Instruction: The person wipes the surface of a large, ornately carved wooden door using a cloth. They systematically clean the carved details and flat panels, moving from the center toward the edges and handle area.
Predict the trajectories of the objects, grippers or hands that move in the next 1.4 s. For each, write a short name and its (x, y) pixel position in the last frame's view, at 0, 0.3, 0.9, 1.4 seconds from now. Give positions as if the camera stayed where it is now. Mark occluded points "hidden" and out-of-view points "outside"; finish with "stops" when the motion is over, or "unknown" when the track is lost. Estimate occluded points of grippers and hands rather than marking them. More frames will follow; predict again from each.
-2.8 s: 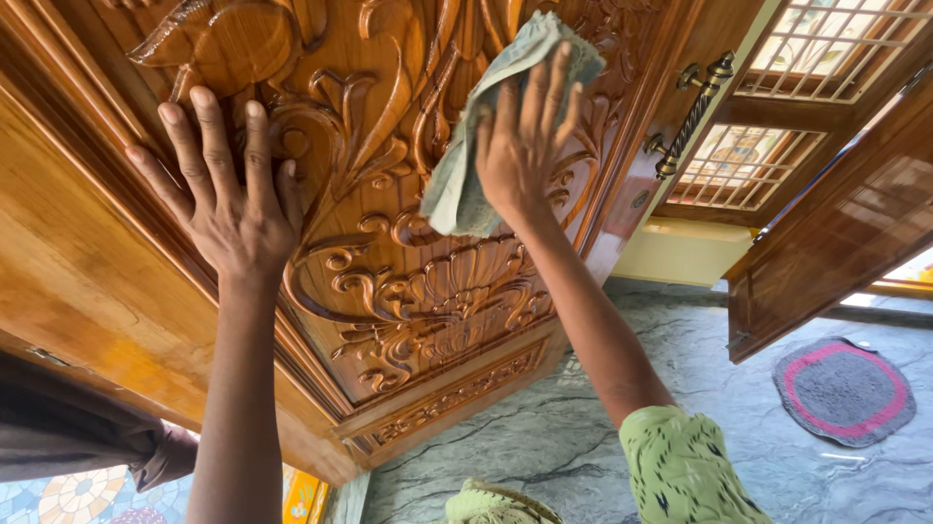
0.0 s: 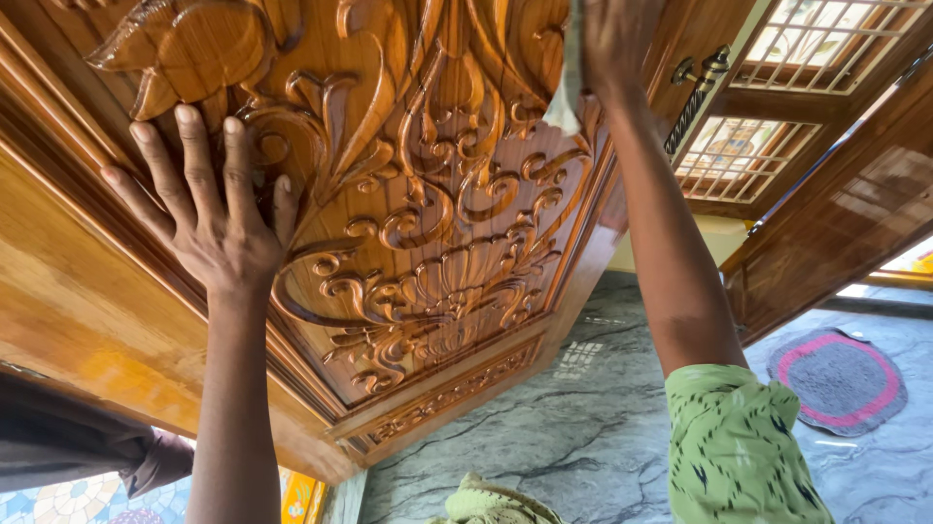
grey-green cleaning cloth: hidden (582, 75) (449, 107) (388, 118)

